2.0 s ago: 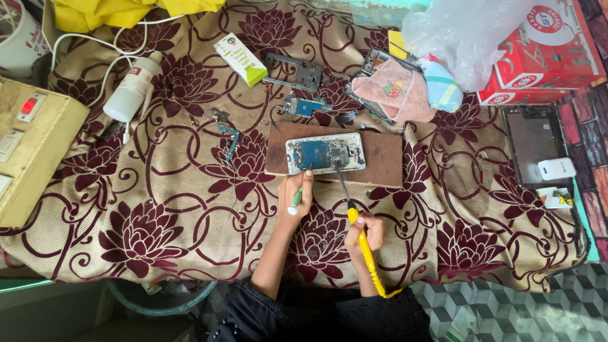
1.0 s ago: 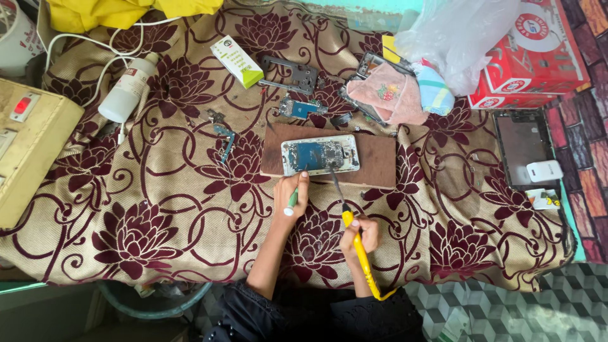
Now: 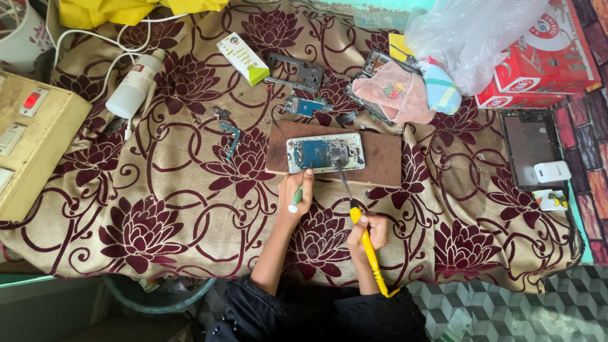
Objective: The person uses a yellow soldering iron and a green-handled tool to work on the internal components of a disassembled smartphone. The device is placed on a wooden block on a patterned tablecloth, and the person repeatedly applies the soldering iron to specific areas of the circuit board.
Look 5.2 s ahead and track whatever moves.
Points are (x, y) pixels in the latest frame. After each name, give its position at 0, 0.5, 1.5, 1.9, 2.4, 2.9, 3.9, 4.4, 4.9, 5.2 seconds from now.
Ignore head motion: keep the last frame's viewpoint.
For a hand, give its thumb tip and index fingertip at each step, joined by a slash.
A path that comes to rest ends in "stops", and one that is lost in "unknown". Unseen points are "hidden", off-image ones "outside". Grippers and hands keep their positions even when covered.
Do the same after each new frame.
yellow soldering iron: (364, 236) (364, 235) (363, 233) (361, 232) (362, 233) (363, 233) (363, 234) (384, 228) (372, 232) (369, 232)
right hand: (365, 216)/(366, 222) (366, 216)/(366, 221) (364, 214)/(364, 219) (362, 214)/(362, 221) (362, 215)/(364, 220) (365, 215)/(364, 221) (365, 215)/(364, 220) (383, 212)/(384, 216) (372, 214)/(371, 220) (370, 214)/(369, 220)

